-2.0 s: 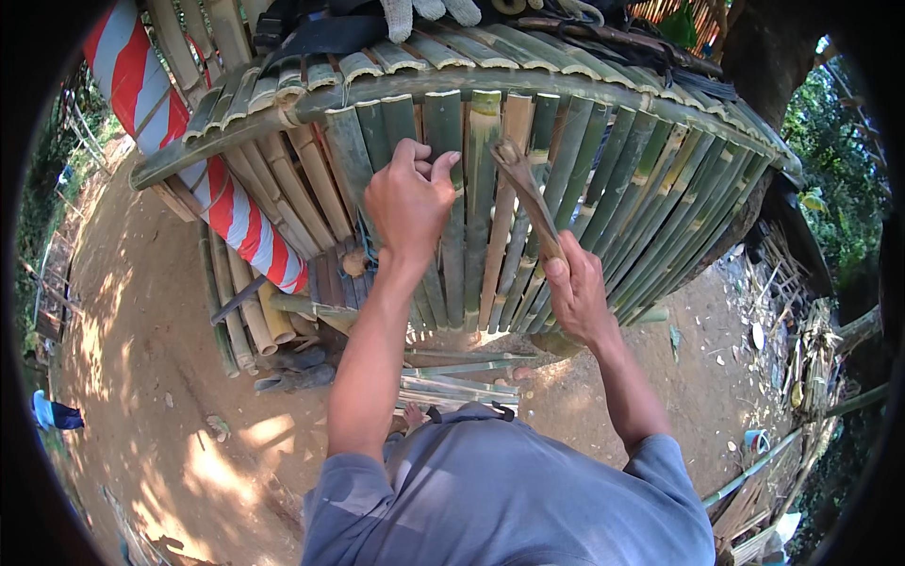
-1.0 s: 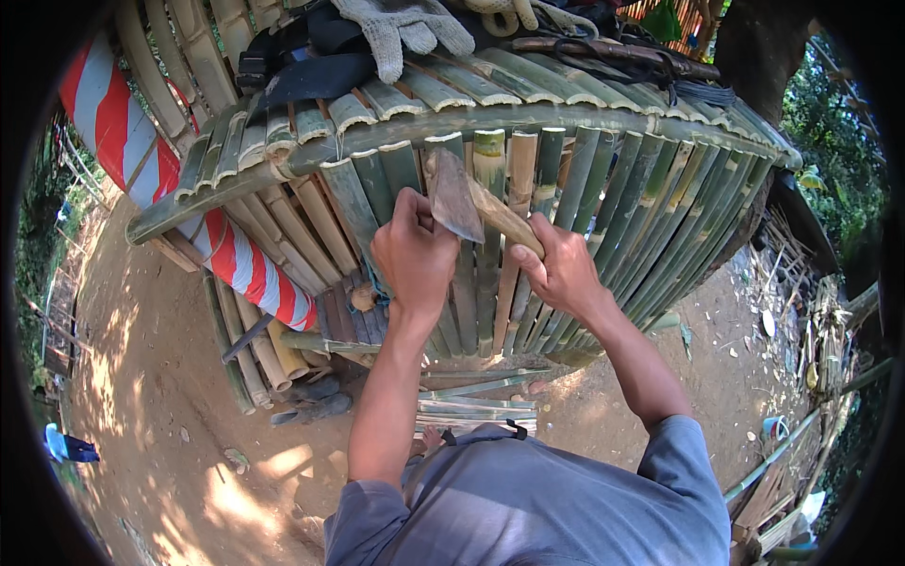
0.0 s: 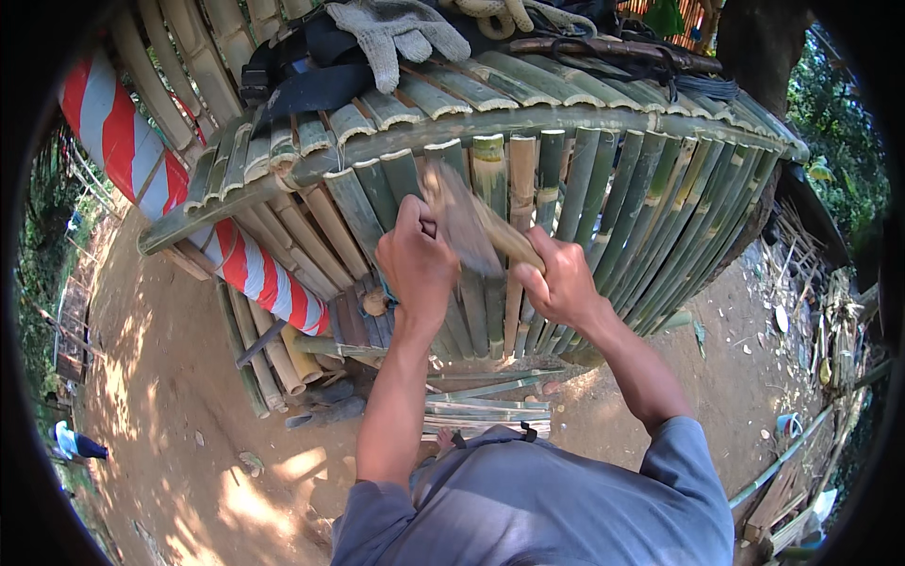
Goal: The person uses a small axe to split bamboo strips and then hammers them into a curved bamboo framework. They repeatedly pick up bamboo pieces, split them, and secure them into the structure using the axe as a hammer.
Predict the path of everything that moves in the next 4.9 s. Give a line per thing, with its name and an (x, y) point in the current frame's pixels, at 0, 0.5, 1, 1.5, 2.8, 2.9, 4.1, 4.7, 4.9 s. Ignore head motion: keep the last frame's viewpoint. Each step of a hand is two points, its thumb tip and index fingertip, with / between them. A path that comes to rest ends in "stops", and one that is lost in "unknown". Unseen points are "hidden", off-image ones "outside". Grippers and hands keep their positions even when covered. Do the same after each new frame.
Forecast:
small axe with wooden handle: (488, 229) (476, 206) (482, 217) (603, 329) (503, 377) (504, 376) (401, 123) stops
left hand: (440, 214)/(431, 224) (452, 214)/(434, 217) (452, 218)/(435, 226) (463, 400)/(467, 381) (455, 410)/(456, 410) (455, 409)/(457, 408) (368, 191)/(368, 182) (372, 183)/(374, 171) (370, 183)/(372, 170)
right hand: (506, 269)/(528, 248) (504, 252)/(529, 236) (511, 255)/(534, 238) (601, 366)/(586, 380) (459, 417)/(461, 415) (459, 417)/(461, 415) (416, 167)/(423, 130) stops

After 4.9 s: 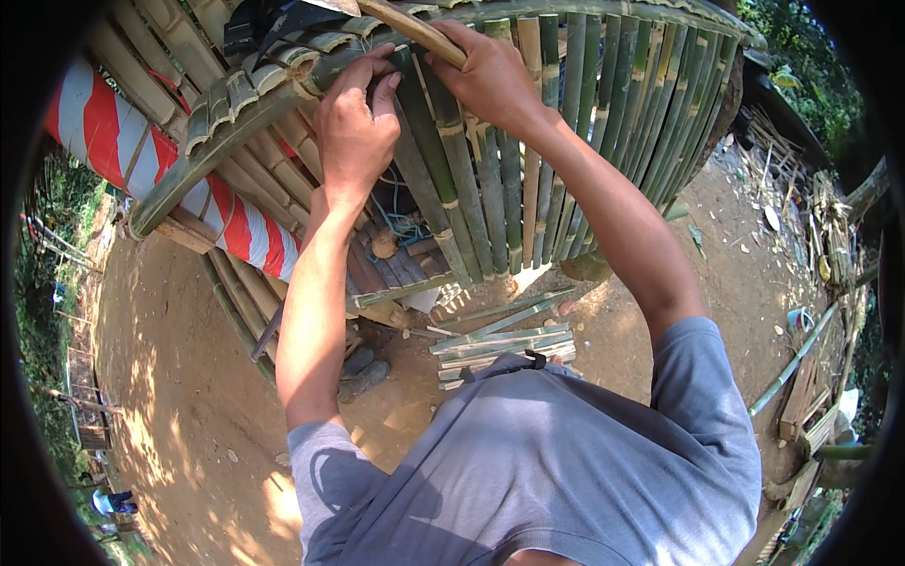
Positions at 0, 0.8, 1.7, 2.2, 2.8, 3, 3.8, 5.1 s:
small axe with wooden handle: (407, 24) (556, 249) (577, 213) (610, 200) (587, 194) (575, 197) (579, 200) (547, 189)
small metal nail: hidden (526, 296) (525, 254) (419, 93) (396, 84) (392, 72) (391, 71) (395, 65)
left hand: (390, 76)/(388, 66) (525, 289)/(512, 279) (509, 248)/(515, 245) (407, 99)/(405, 88) (394, 91)/(386, 81) (389, 83)/(384, 73) (388, 76)/(385, 71) (394, 72)/(389, 65)
right hand: (430, 59)/(431, 29) (533, 297)/(529, 292) (535, 259)/(533, 255) (564, 236)/(562, 243) (546, 229)/(547, 235) (543, 228)/(545, 235) (553, 227)/(553, 234) (527, 223)/(530, 214)

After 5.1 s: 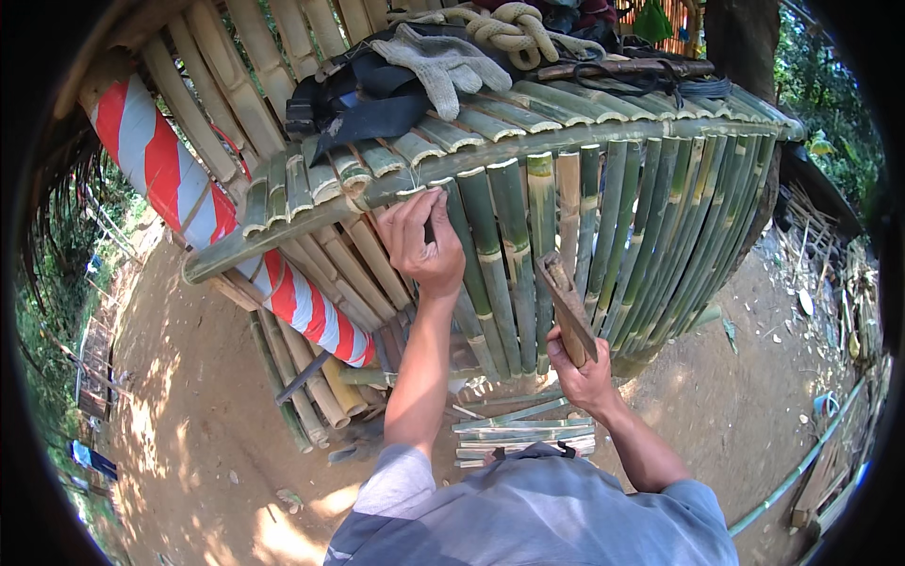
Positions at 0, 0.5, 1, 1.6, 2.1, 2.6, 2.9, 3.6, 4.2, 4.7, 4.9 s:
small axe with wooden handle: (571, 318) (564, 332) (558, 331) (492, 275) (494, 292) (494, 261) (499, 264) (558, 284) (539, 279) (530, 242) (525, 243)
right hand: (549, 350)/(553, 340) (545, 363)/(550, 350) (545, 360)/(549, 349) (493, 293)/(505, 288) (500, 292)/(509, 287) (512, 282)/(519, 279) (515, 288)/(522, 283) (543, 312)/(556, 326) (526, 310)/(535, 316) (520, 282)/(529, 295) (517, 281)/(528, 297)

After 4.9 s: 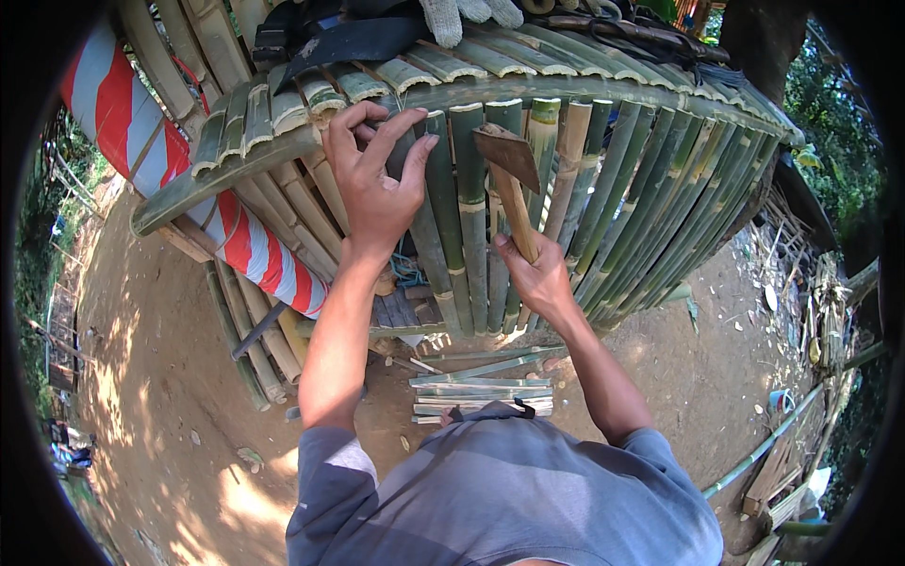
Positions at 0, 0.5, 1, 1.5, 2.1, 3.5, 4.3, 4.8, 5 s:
small axe with wooden handle: (511, 195) (485, 200) (479, 223) (473, 189) (472, 187) (512, 197) (509, 196) (498, 142) (517, 207)
left hand: (427, 142)/(419, 113) (426, 138)/(405, 112) (427, 143)/(396, 119) (432, 142)/(396, 117) (430, 143)/(395, 119) (440, 175)/(419, 174) stops
right hand: (499, 236)/(508, 254) (490, 242)/(504, 249) (496, 238)/(503, 229) (508, 227)/(517, 212) (511, 225)/(521, 210) (585, 173)/(582, 150) (580, 159)/(581, 141) (591, 133)/(591, 113) (594, 144)/(589, 123)

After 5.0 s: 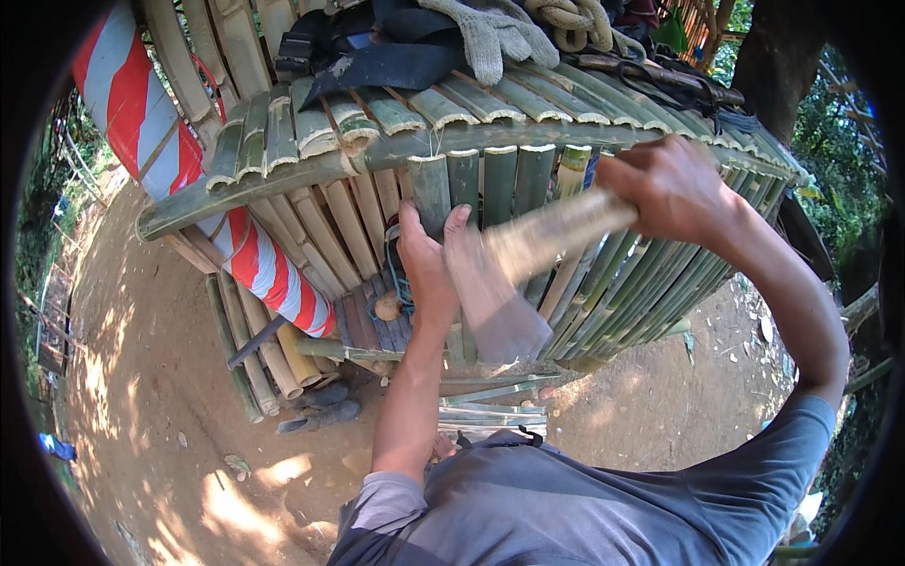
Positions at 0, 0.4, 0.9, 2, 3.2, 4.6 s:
small axe with wooden handle: (537, 248) (529, 219) (531, 203) (662, 399) (643, 414) outside
left hand: (465, 205)/(433, 208) (465, 204)/(435, 205) (463, 213)/(440, 208) (447, 198)/(434, 185) (441, 194)/(430, 183) (406, 524)/(404, 524)
right hand: (616, 190)/(613, 169) (612, 176)/(614, 163) (620, 178)/(621, 157) (634, 416)/(635, 429) (624, 432)/(626, 443) outside

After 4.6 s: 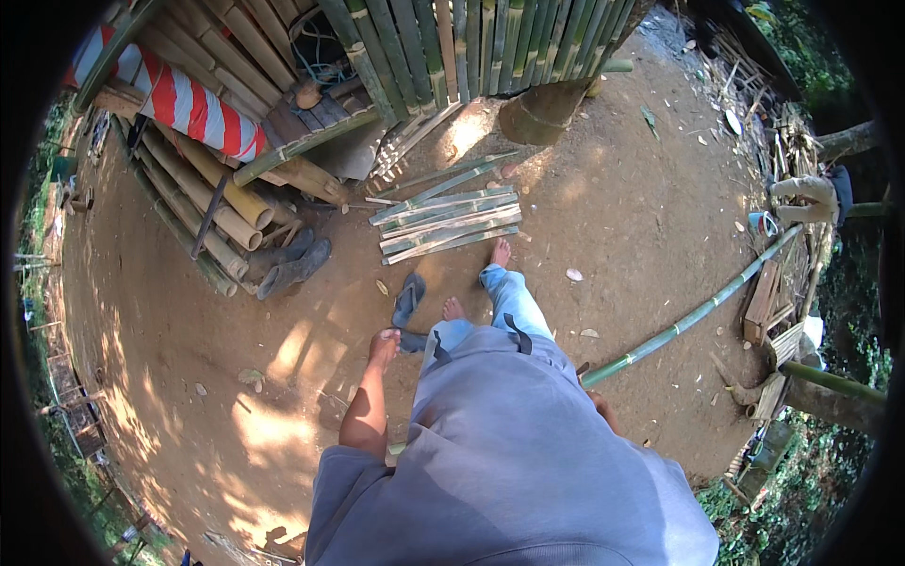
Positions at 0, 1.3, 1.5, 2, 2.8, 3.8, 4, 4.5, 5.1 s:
small axe with wooden handle: (583, 371) (554, 352) (551, 346) (525, 330) (520, 346) (525, 240) (531, 201) (412, 249) (446, 195)
split green bamboo strip: hidden (453, 242) (453, 242) (453, 242) (456, 248) (466, 185) (446, 171) (351, 271) (333, 149)
left hand: (399, 332)/(398, 334) (446, 362)/(439, 365) (440, 359)/(435, 362) (407, 298)/(404, 301) (420, 254)/(417, 245) (386, 282)/(393, 278) (369, 269)/(371, 261) (325, 288)/(312, 278) (129, 188)/(134, 145)
right hand: (579, 393)/(579, 402) (558, 365)/(567, 372) (556, 367)/(565, 372) (520, 343)/(527, 356) (510, 356)/(522, 355) (511, 252)/(511, 260) (505, 226)/(510, 231) (414, 276)/(422, 257) (408, 240)/(416, 230)

